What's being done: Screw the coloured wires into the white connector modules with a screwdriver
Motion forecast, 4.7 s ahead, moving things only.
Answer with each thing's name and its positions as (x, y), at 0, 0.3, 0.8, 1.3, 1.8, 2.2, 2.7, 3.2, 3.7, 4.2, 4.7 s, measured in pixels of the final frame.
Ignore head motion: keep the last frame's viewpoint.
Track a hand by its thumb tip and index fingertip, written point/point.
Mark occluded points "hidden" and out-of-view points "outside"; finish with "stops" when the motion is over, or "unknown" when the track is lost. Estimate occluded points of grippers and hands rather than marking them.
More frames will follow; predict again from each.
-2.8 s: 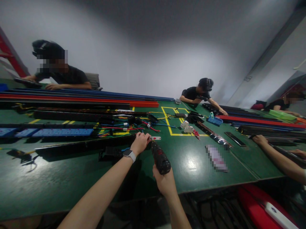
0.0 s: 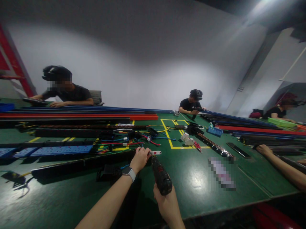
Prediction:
right hand: (155, 184)/(156, 176) (155, 184)/(156, 176) (155, 183)/(157, 176) (156, 184)/(157, 175) (156, 184)/(158, 173) (156, 185)/(157, 173) (155, 184)/(157, 174) (156, 184)/(157, 173) (155, 185)/(157, 174) (156, 184)/(158, 172) (156, 184)/(159, 170)

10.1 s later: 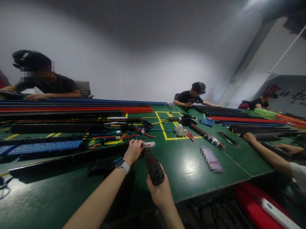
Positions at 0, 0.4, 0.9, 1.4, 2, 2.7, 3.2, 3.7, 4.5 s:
black cordless screwdriver: (154, 167) (154, 167) (172, 152) (171, 141) stops
short red wire: hidden hidden hidden hidden hidden (189, 137) (188, 137) (161, 138) (155, 142)
right hand: (150, 177)/(152, 161) (150, 177)/(152, 161) (171, 160)/(174, 147) (174, 148)/(174, 137) unknown

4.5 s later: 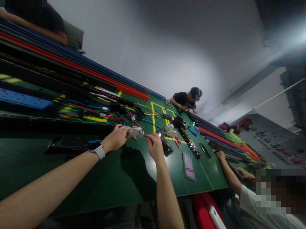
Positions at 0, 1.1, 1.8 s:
white connector module: (136, 132) (134, 141) (133, 141)
short red wire: (146, 136) (145, 144) (142, 146)
left hand: (130, 134)/(132, 132) (131, 143)/(129, 140) (131, 143)/(130, 140)
right hand: (148, 138)/(145, 136) (145, 146)/(143, 143) (160, 146)/(167, 137)

